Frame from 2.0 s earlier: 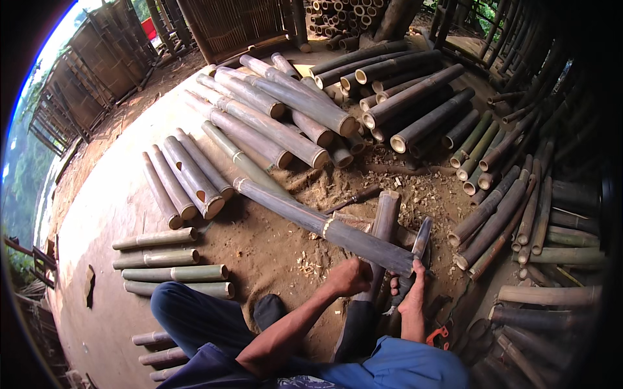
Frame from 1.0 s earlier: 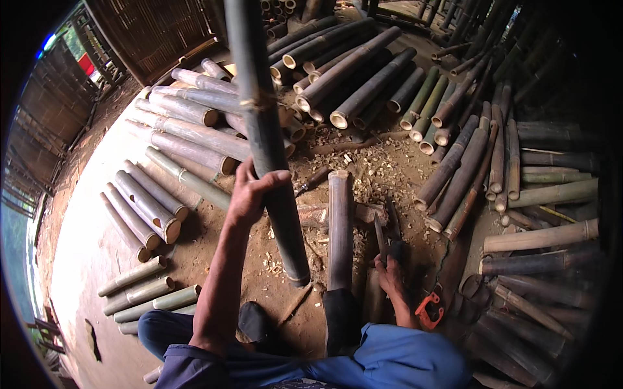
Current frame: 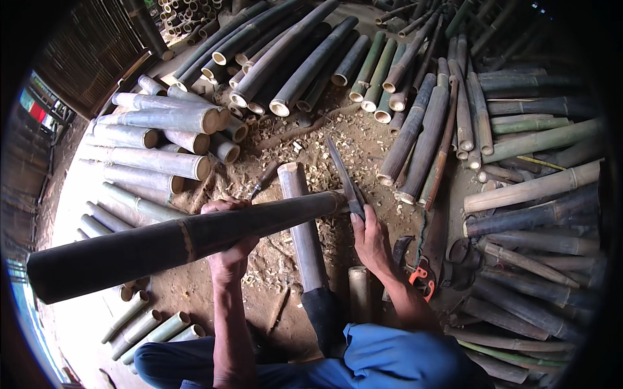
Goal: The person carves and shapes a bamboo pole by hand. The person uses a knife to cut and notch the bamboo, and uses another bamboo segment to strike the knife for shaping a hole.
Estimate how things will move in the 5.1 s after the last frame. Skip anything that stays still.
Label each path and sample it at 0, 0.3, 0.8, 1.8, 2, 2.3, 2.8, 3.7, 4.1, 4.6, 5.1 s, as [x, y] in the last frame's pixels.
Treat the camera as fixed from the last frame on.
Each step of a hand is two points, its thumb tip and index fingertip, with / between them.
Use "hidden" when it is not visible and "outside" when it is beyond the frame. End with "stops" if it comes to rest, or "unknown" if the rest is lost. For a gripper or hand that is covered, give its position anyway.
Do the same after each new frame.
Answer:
long dark bamboo pole: [200, 236] [200, 233] [200, 235] [201, 234] [203, 233] [202, 236] [211, 232] [204, 231] [203, 229] [225, 214] [208, 198]
long straight-bladed knife: [348, 185] [339, 192] [340, 179] [335, 189] [343, 180] [338, 180] [338, 192] [348, 188] [345, 187] [357, 197] [349, 186]
left hand: [253, 242]/[227, 204] [259, 239]/[230, 202] [260, 240]/[232, 203] [266, 234]/[243, 201] [265, 236]/[238, 202] [270, 235]/[245, 205] [281, 230]/[258, 201] [268, 237]/[243, 200] [268, 231]/[243, 199] [297, 222]/[275, 190] [277, 211]/[251, 174]
right hand: [356, 218]/[362, 208] [349, 217]/[356, 218] [350, 214]/[356, 216] [346, 216]/[354, 216] [348, 217]/[357, 214] [345, 215]/[354, 214] [348, 220]/[356, 216] [352, 217]/[360, 217] [345, 216]/[354, 216] [356, 222]/[365, 221] [350, 213]/[357, 209]

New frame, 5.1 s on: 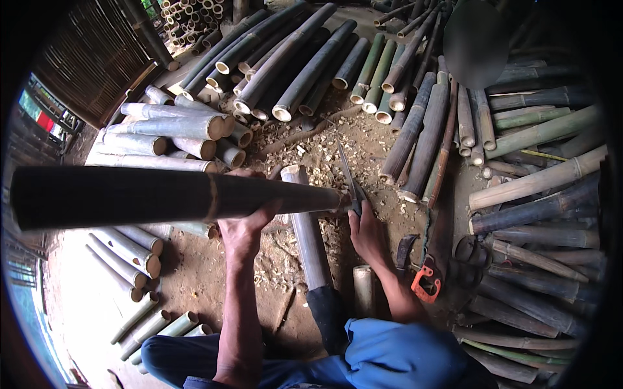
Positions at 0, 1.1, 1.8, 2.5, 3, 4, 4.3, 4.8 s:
long dark bamboo pole: [212, 196] [450, 234] [418, 224] [404, 196] [180, 223] [178, 236] stops
long straight-bladed knife: [351, 185] [373, 210] [362, 207] [370, 197] [401, 206] [283, 210] [286, 217] [286, 216]
pale worn bamboo mallet segment: [364, 290] [364, 290] [364, 290] [364, 290] [364, 290] [364, 290] [381, 278] [373, 225]
left hand: [277, 208]/[253, 174] [414, 260]/[414, 205] [398, 245]/[401, 205] [386, 233]/[378, 179] [198, 217]/[187, 229] [271, 221]/[267, 219] [272, 222]/[259, 224] [275, 223]/[263, 223]
right hand: [352, 211]/[360, 207] [364, 260]/[369, 241] [362, 248]/[362, 237] [401, 219]/[403, 215] [407, 224]/[405, 234] [370, 325]/[388, 310] [383, 318]/[400, 294] [383, 270]/[387, 232]

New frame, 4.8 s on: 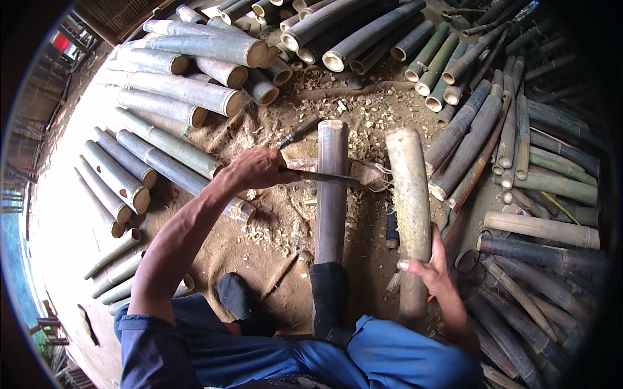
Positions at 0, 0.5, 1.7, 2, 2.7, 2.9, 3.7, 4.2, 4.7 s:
pale worn bamboo mallet segment: [413, 216] [433, 180] [460, 83] [406, 111] [456, 106] [389, 161] [407, 138] [419, 167] [427, 218]
left hand: [296, 180]/[280, 176] [294, 179]/[280, 175] [294, 183]/[273, 178] [293, 182]/[276, 178] [294, 187]/[277, 184] [297, 187]/[279, 186] [289, 201]/[276, 194] [286, 187]/[279, 180] [280, 178]/[272, 178]
right hand: [407, 265]/[416, 224] [430, 230]/[436, 172] [417, 136]/[437, 93] [415, 164]/[421, 102] [409, 147]/[427, 114] [390, 190]/[401, 140] [381, 192]/[399, 153] [417, 200]/[407, 177] [423, 232]/[422, 221]

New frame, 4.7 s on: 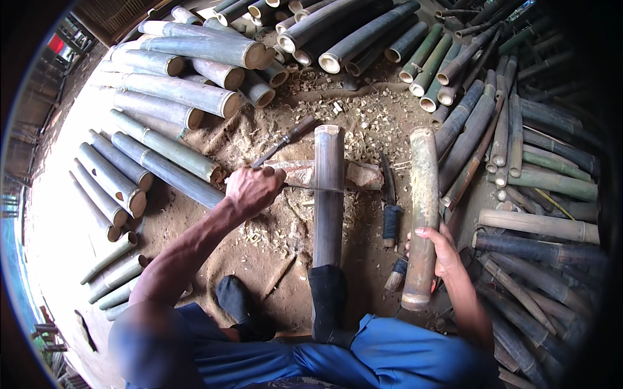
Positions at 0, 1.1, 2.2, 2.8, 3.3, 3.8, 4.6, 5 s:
long straight-bladed knife: [302, 187] [300, 224] [294, 218] [296, 215] [298, 212] [295, 208] [308, 193] [308, 177]
pale worn bamboo mallet segment: [424, 216] [406, 217] [374, 221] [373, 218] [357, 273] [375, 208] [433, 189] [413, 188]
left hand: [278, 180]/[270, 180] [276, 232]/[271, 221] [267, 222]/[266, 217] [266, 221]/[266, 215] [268, 218]/[267, 211] [272, 212]/[270, 203] [288, 203]/[274, 200] [295, 181]/[277, 180]
right hand: [420, 230]/[419, 219] [396, 242]/[405, 218] [395, 229]/[384, 210] [391, 229]/[384, 203] [385, 241]/[372, 227] [399, 216]/[390, 193] [424, 220]/[428, 193] [408, 223]/[411, 194]

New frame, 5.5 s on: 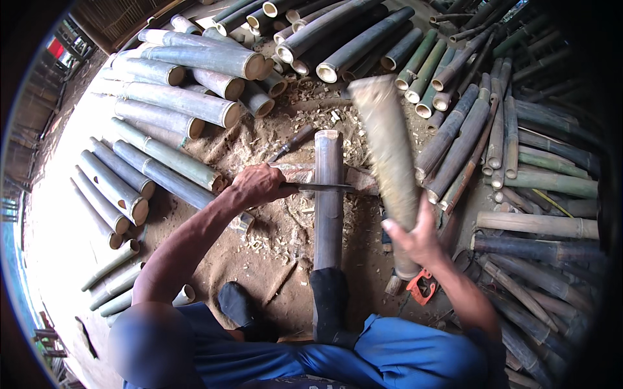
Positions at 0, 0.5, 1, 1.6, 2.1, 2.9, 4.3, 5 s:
long straight-bladed knife: [307, 187] [310, 186] [309, 189] [306, 196] [270, 200] hidden [297, 216] [279, 162]
pale worn bamboo mallet segment: [396, 175] [394, 150] [392, 145] [400, 185] [401, 198] [355, 232] [362, 266] [371, 177]
left hand: [295, 193]/[277, 189] [297, 194]/[279, 188] [298, 195]/[278, 190] [286, 196]/[277, 191] [267, 205]/[265, 203] [267, 225]/[264, 222] [269, 220]/[268, 212] [286, 189]/[284, 187]
right hand: [387, 225]/[401, 194] [389, 203]/[404, 174] [384, 193]/[400, 167] [395, 209]/[397, 182] [397, 226]/[400, 196] [380, 256]/[377, 214] [382, 239]/[370, 220] [395, 204]/[403, 172]

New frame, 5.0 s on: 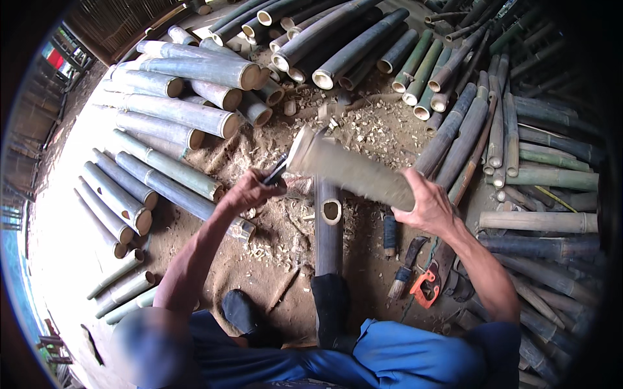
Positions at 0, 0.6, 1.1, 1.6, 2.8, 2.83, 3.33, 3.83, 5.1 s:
long straight-bladed knife: [278, 170] [304, 199] [304, 197] [300, 200] [289, 224] [289, 224] [292, 222] [259, 193] [301, 222]
pale worn bamboo mallet segment: [370, 182] [399, 196] [374, 199] [362, 217] [361, 221] [361, 221] [343, 261] [346, 277] [369, 228]
left hand: [286, 197]/[284, 195] [295, 205]/[279, 204] [295, 205]/[278, 203] [293, 208]/[274, 206] [262, 229]/[261, 224] [262, 229]/[261, 224] [264, 228]/[263, 218] [272, 206]/[269, 207] [274, 228]/[272, 221]
right hand: [395, 209]/[401, 176] [393, 225]/[412, 186] [380, 237]/[389, 197] [371, 245]/[376, 209] [378, 228]/[357, 210] [378, 230]/[357, 210] [364, 245]/[343, 231] [369, 281]/[345, 258] [391, 236]/[376, 209]

